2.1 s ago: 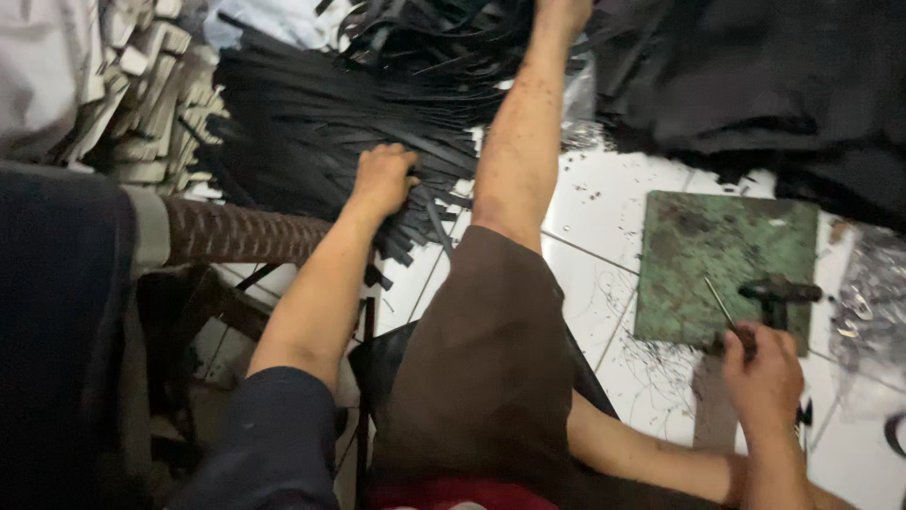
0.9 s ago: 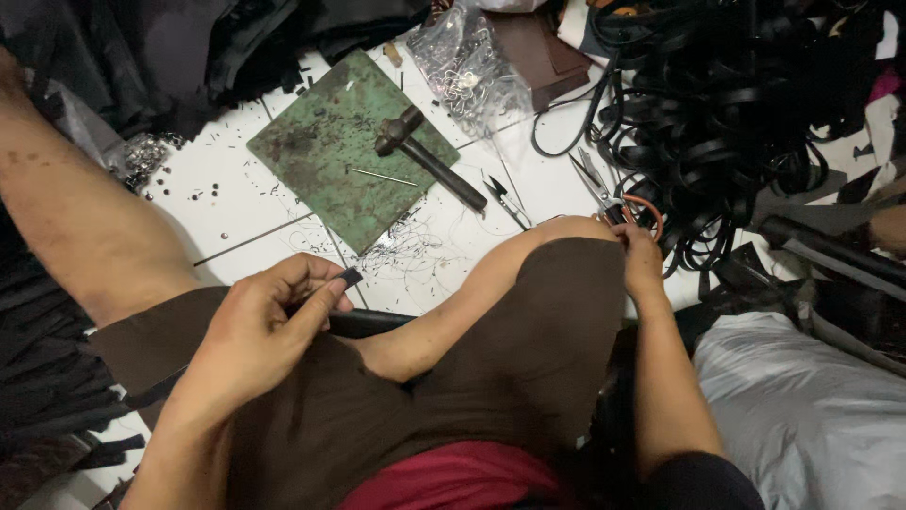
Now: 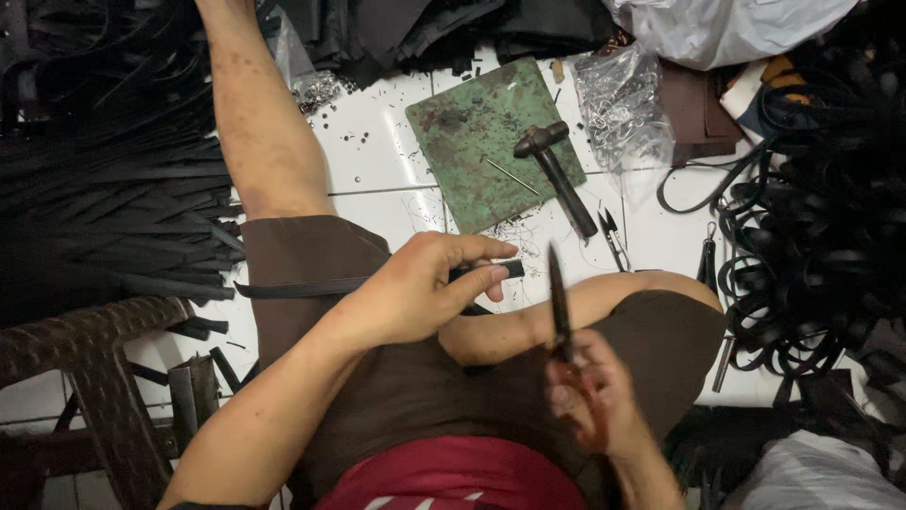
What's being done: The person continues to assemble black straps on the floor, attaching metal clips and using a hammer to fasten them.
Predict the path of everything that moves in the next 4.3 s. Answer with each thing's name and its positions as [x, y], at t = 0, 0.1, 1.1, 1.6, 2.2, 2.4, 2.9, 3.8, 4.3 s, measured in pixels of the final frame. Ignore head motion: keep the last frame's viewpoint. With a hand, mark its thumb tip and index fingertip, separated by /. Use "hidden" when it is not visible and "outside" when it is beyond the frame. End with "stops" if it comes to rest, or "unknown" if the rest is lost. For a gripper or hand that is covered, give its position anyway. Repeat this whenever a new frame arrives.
black strap: [354, 285] [351, 287] [365, 294] [369, 299] [365, 299] [357, 302] [412, 308] [397, 302] [340, 304]
orange-handled scissors: [569, 361] [552, 366] [584, 344] [580, 330] [679, 287] [750, 254] [707, 253] stops
left hand: [502, 273]/[521, 259] [502, 276]/[522, 259] [503, 273]/[516, 287] [513, 272]/[513, 304] [506, 269]/[507, 288] [505, 269]/[509, 272] [560, 191]/[602, 186] [350, 263]/[309, 224] [461, 292]/[468, 289]
right hand: [564, 392]/[565, 348] [556, 398]/[536, 359] [552, 369]/[574, 326] [565, 353]/[585, 310] [659, 299]/[684, 269] [731, 268]/[756, 244] [564, 301]/[535, 250] [472, 304]/[460, 294] [505, 290]/[491, 280]

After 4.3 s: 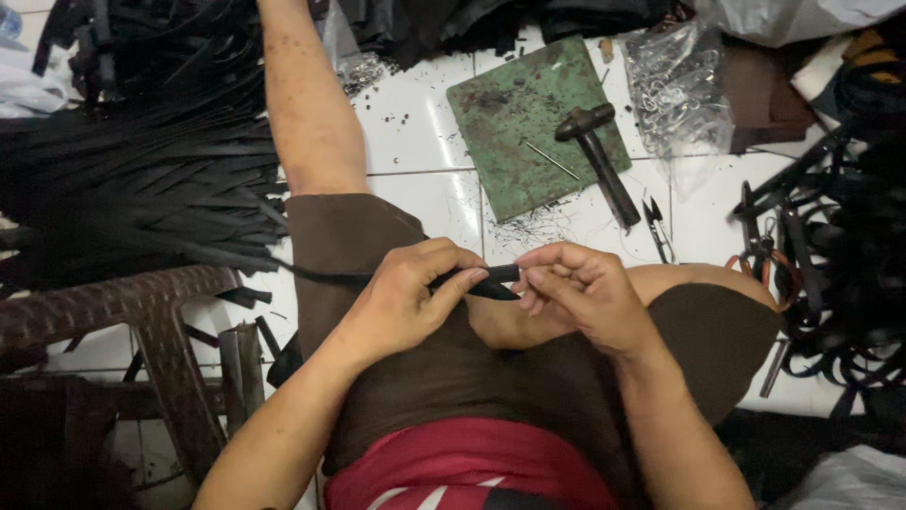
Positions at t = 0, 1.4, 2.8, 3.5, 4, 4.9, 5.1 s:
black strap: [365, 279] [202, 296] [370, 271] [367, 277] [371, 277] [363, 184] [342, 178]
metal snap clip: hidden hidden [522, 255] [517, 250] [521, 247] [517, 168] [505, 167]
left hand: [483, 272]/[490, 270] outside [491, 254]/[496, 257] [502, 256]/[510, 260] [505, 253]/[509, 254] [312, 186]/[313, 186] [287, 179]/[291, 165]
right hand: [530, 275]/[517, 264] [696, 159]/[694, 155] [519, 243]/[501, 243] [508, 245]/[509, 253] [516, 252]/[512, 252] [503, 174]/[507, 177] [495, 167]/[503, 174]

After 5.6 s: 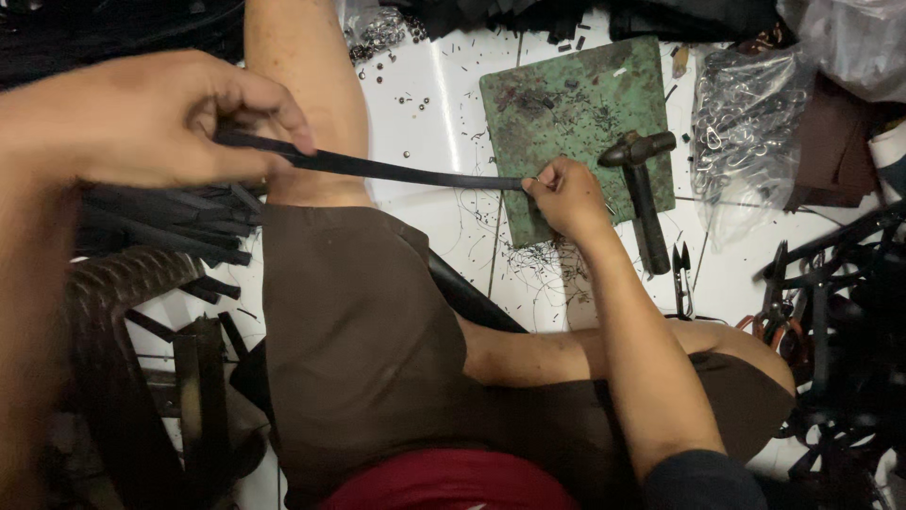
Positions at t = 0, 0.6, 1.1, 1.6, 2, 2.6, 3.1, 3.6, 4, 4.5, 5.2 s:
black strap: [354, 166] [453, 186] [432, 187] [439, 189] stops
thin metal punch: [616, 208] [616, 208] [616, 208] hidden hidden hidden hidden [591, 184] [590, 181] [608, 207] [559, 184]
left hand: [282, 171]/[310, 159] [506, 193]/[492, 194] [501, 185]/[510, 181] [511, 200]/[513, 198] [520, 198]/[519, 196] [519, 195]/[522, 194] [520, 196]/[520, 197] stops
right hand: [526, 182]/[544, 190] [530, 185]/[542, 187] [533, 187]/[539, 188] [543, 193]/[542, 193] [546, 194]/[546, 193] [549, 194]/[546, 193] [546, 195]/[545, 194] [594, 190]/[600, 185] [593, 187]/[596, 188] [613, 193]/[613, 175] [554, 181]/[549, 176]

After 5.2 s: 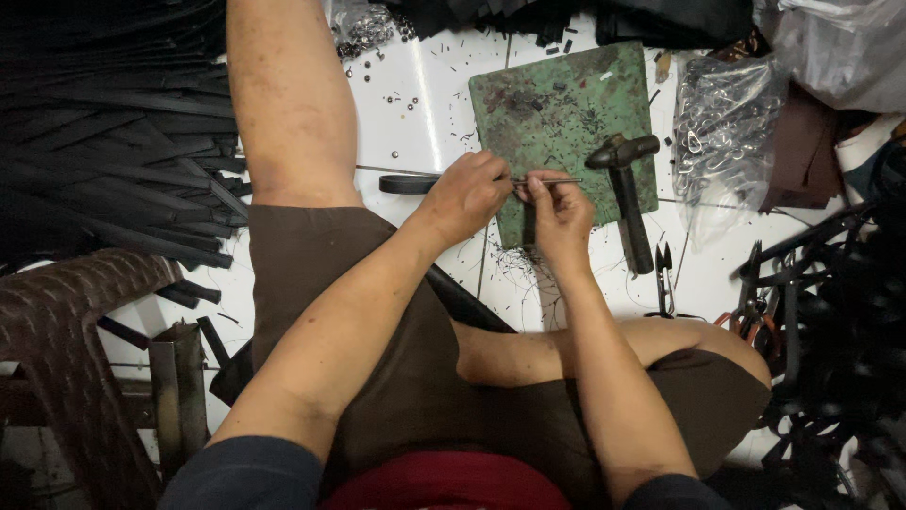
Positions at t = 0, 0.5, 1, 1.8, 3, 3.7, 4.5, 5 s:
black strap: [426, 183] [427, 183] [426, 183] [430, 185] [429, 184] [469, 283] [378, 293] outside
hammer: [627, 198] [627, 198] [627, 198] [631, 194] [621, 181] [630, 196] stops
thin metal punch: [542, 181] [539, 180] [533, 182] [528, 185] [521, 187] [556, 328] [480, 349] [549, 233]
metal snap clip: [527, 187] hidden hidden [539, 190] [537, 189] [577, 285] [512, 317] hidden
left hand: [509, 189]/[503, 193] [507, 191]/[501, 194] [507, 186]/[502, 189] [523, 183]/[531, 178] [517, 188]/[510, 186] [545, 294]/[538, 296] [411, 284]/[430, 261] outside
right hand: [536, 178]/[532, 174] [531, 178]/[526, 178] [521, 179]/[518, 183] [610, 187]/[637, 166] [612, 179]/[623, 158] [536, 297]/[529, 307] [504, 364]/[499, 377] [576, 209]/[580, 205]

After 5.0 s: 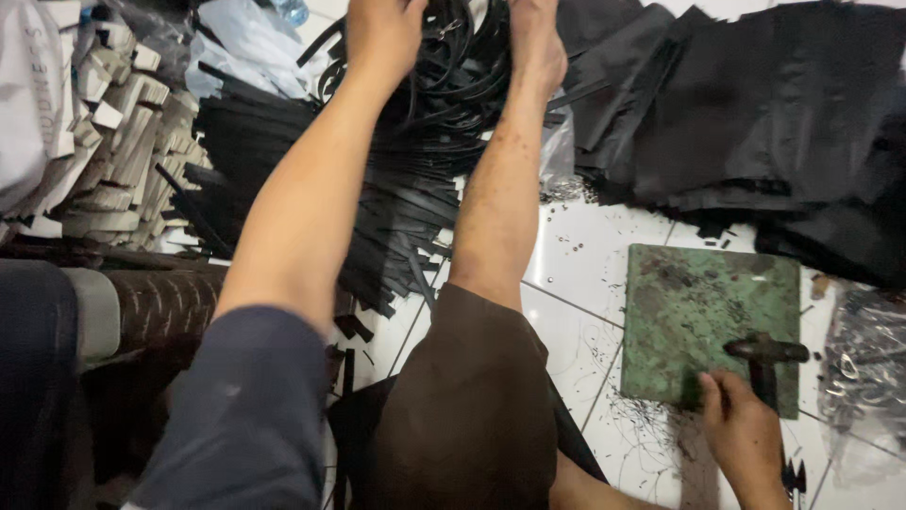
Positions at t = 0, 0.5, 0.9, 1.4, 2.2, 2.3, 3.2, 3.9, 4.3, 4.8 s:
black strap: hidden hidden hidden hidden [579, 428] [576, 430] [559, 472] [595, 483] [590, 481] [565, 488]
thin metal punch: [687, 393] [720, 361] [715, 368] [715, 358] stops
right hand: [705, 385]/[708, 382] [711, 378]/[728, 380] [714, 381]/[726, 371] outside outside outside outside outside outside outside

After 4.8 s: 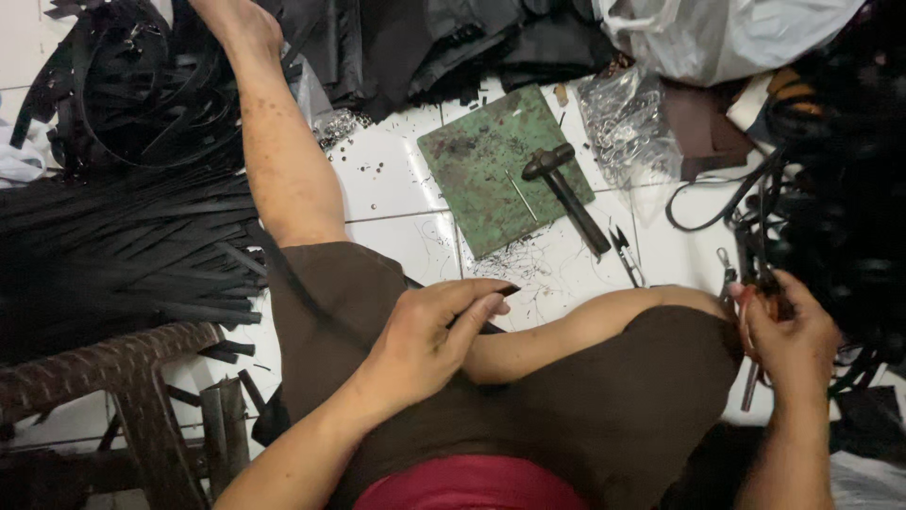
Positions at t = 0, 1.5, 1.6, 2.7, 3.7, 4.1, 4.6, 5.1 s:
black strap: [361, 326] [360, 284] [359, 294] [355, 303] [354, 313] [359, 309] [363, 308] [364, 247]
orange-handled scissors: [762, 283] [718, 277] stops
metal snap clip: hidden [636, 181] [634, 184] [514, 250] [500, 263] [507, 259] [512, 259] [500, 217]
left hand: [494, 304]/[506, 298] [472, 260]/[480, 245] [474, 264]/[479, 251] [477, 264]/[486, 258] [484, 263]/[494, 274] [485, 269]/[492, 265] [493, 268]/[499, 265] [328, 253]/[327, 261]
right hand: [742, 299]/[764, 276] [629, 185]/[638, 174] [629, 193]/[634, 181] [517, 248]/[525, 239] [497, 264]/[494, 259] [509, 263]/[500, 263] [508, 264]/[508, 267] [490, 219]/[494, 226]

